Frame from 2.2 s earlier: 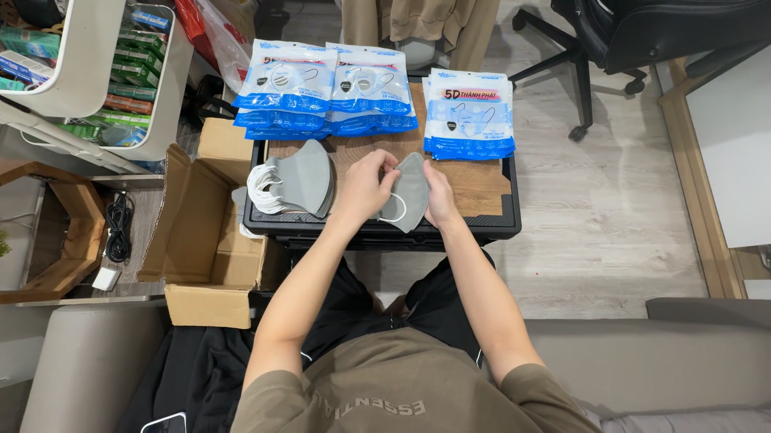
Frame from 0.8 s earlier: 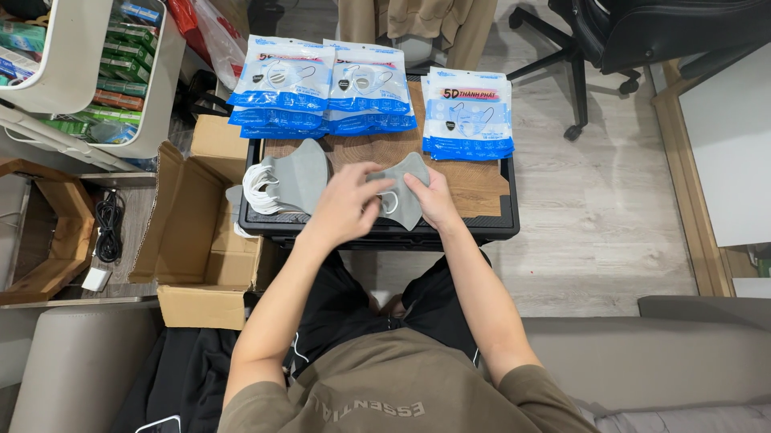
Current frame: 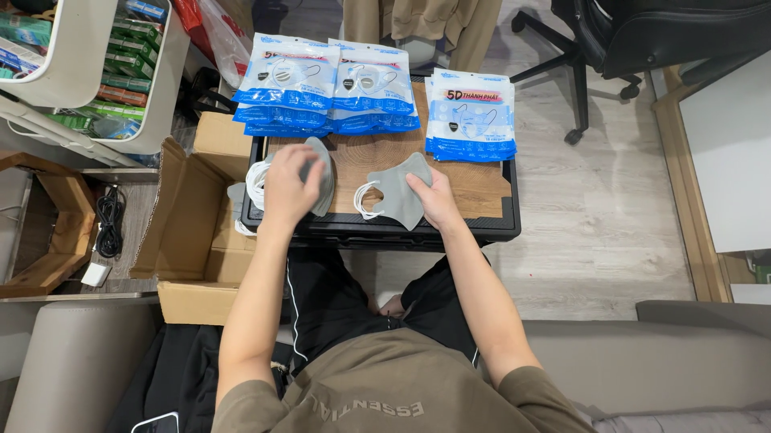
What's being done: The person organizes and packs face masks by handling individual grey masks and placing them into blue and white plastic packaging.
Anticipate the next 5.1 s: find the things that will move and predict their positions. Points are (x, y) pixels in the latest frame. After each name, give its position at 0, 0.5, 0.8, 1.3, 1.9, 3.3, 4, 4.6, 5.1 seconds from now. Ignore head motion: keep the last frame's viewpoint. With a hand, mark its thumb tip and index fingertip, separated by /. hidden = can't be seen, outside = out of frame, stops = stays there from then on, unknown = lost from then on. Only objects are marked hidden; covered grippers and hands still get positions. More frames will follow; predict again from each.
grey face mask: (316, 176) (314, 172) (315, 174) (384, 187) (417, 193) hidden hidden hidden hidden
left hand: (324, 163)/(318, 161) (315, 156)/(299, 143) (302, 152)/(297, 153) (373, 161)/(368, 153) (411, 169)/(407, 165) (361, 154)/(356, 148) (313, 159)/(301, 150) stops
right hand: (406, 174)/(405, 170) (404, 175)/(404, 172) (404, 175)/(405, 172) (411, 172)/(407, 168) (432, 163)/(410, 164) (404, 175)/(402, 172) stops

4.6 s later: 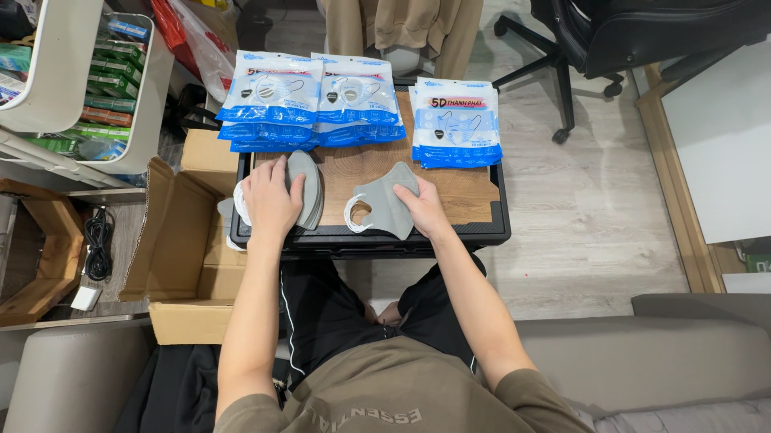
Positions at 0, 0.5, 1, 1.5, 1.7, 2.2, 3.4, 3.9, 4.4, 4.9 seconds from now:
bunch of grey face masks: (388, 201) (388, 202) (388, 202) (404, 199) (403, 201) (401, 201) (388, 201) stops
grey face mask: (305, 188) (305, 190) (305, 191) (372, 209) (391, 208) (402, 204) hidden hidden hidden hidden
left hand: (304, 173)/(284, 157) (304, 175)/(284, 163) (292, 168)/(289, 164) (373, 180)/(370, 174) (390, 182)/(386, 176) (395, 176)/(390, 174) (287, 160)/(278, 156) (296, 167)/(281, 162) (294, 167)/(279, 164) (286, 168)/(282, 167)
right hand: (393, 186)/(391, 181) (393, 186)/(391, 180) (394, 186)/(392, 180) (394, 184)/(391, 177) (395, 184)/(393, 178) (417, 170)/(397, 170) (397, 184)/(394, 173) stops

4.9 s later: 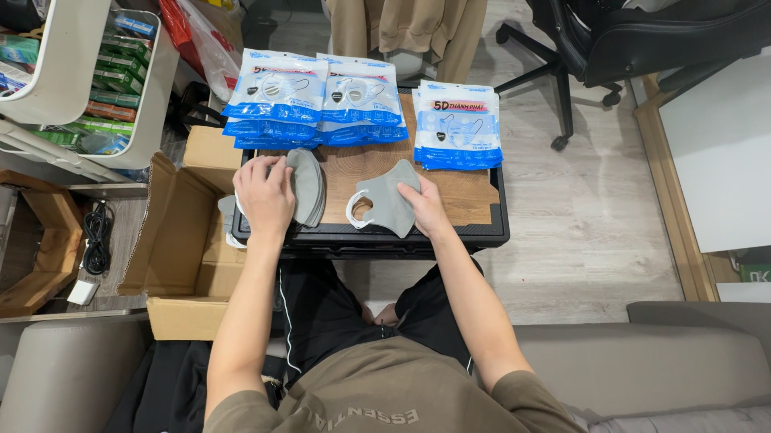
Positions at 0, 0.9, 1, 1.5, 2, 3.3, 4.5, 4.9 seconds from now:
grey face mask: (305, 185) (398, 198) (400, 198) (405, 199) hidden hidden hidden hidden
grey face mask: hidden (293, 186) (293, 186) (293, 186) (293, 186) (305, 184) (311, 180) (388, 190)
left hand: (289, 165)/(285, 163) (390, 174)/(388, 177) (392, 174)/(388, 178) (395, 176)/(387, 177) (395, 177)/(385, 178) (294, 161)/(286, 160) (291, 155)/(291, 159) (372, 176)/(374, 165)
right hand: (398, 184)/(396, 175) (419, 169)/(399, 168) (419, 170)/(399, 169) (414, 174)/(399, 171) (399, 183)/(397, 173) stops

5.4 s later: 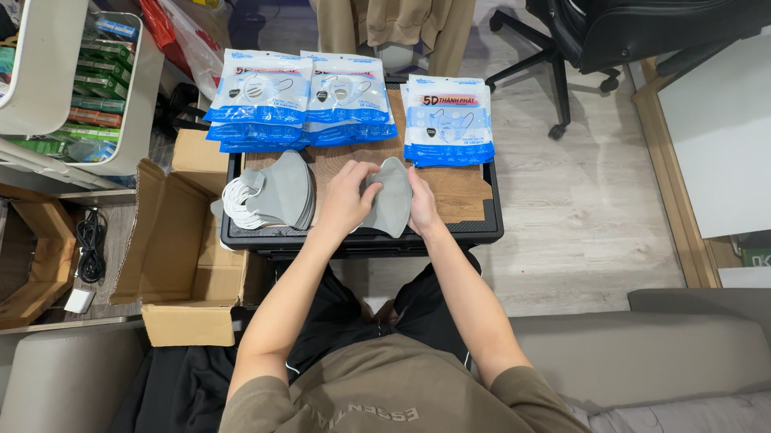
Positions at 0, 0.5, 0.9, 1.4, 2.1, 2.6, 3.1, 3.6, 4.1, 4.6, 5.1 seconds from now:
grey face mask: (282, 189) (282, 189) (282, 189) (282, 189) (289, 184) (288, 182) (299, 183) (388, 201) (394, 200) hidden hidden
left hand: (380, 185)/(378, 172) (381, 184)/(377, 172) (350, 170)/(347, 170) (279, 163)/(276, 165) (285, 166)/(273, 163) (275, 168)/(270, 172) (282, 167)/(286, 167) (383, 180)/(380, 175) (388, 176)/(381, 173) (382, 175)/(376, 170) (285, 164)/(282, 162)
right hand: (410, 170)/(389, 171) (390, 182)/(386, 173) (391, 181)/(387, 170) (391, 180)/(388, 169) (391, 180)/(389, 168) (391, 181)/(389, 169) (392, 183)/(389, 171) (409, 172)/(392, 170) (407, 175)/(392, 173) (390, 182)/(387, 170) (390, 181)/(386, 171)

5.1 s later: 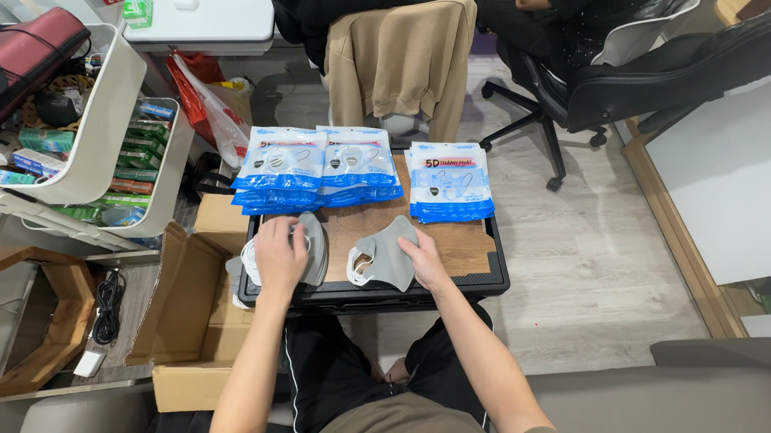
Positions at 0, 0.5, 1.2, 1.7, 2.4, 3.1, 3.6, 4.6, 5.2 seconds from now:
grey face mask: (311, 248) (308, 246) (308, 246) (306, 247) (356, 252) (399, 257) (399, 259) hidden hidden
grey face mask: hidden hidden hidden hidden (293, 250) (293, 250) (293, 250) (311, 246) (309, 244)
left hand: (303, 225)/(300, 223) (305, 233)/(290, 221) (300, 232)/(286, 227) (292, 234)/(287, 235) (344, 230)/(346, 225) (390, 235)/(388, 233) (392, 236)/(382, 232) (307, 222)/(295, 221) (301, 223)/(292, 230)
right hand: (399, 238)/(395, 228) (398, 239)/(395, 228) (399, 238)/(396, 226) (400, 238)/(397, 226) (403, 240)/(399, 230) (416, 229)/(401, 225) (397, 240)/(396, 228) stops

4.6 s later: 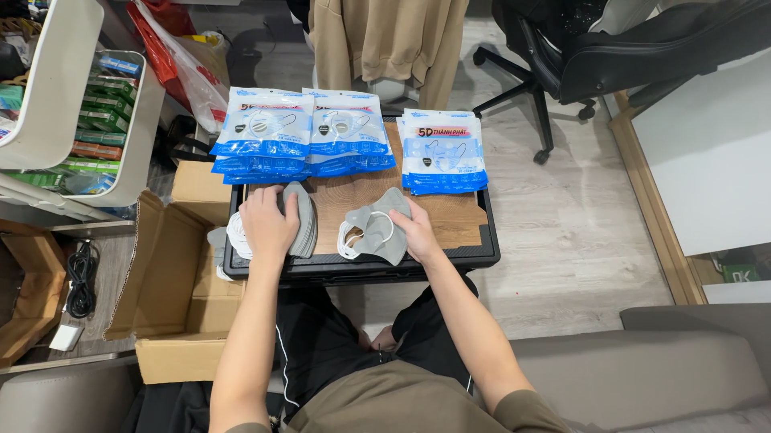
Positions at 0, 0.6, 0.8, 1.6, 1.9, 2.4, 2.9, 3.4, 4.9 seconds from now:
grey face mask: (300, 218) (297, 216) (296, 215) (295, 215) (357, 224) (393, 228) (394, 230) hidden hidden
blue and white mask pouch: (443, 152) (443, 152) (443, 152) (443, 152) (443, 152) (443, 152) (443, 152) (443, 152) (367, 219)
left hand: (294, 193)/(281, 191) (288, 193)/(279, 200) (281, 192)/(275, 201) (281, 187)/(280, 192) (349, 202)/(350, 199) (388, 202)/(385, 200) (386, 206)/(380, 203) (441, 180)/(442, 167) (393, 234)/(385, 210)
right hand: (388, 212)/(386, 201) (388, 212)/(386, 200) (389, 212)/(387, 200) (391, 211)/(388, 200) (393, 211)/(390, 199) (409, 199)/(392, 195) (390, 215)/(388, 201) (388, 215)/(388, 197) (388, 209)/(388, 193)

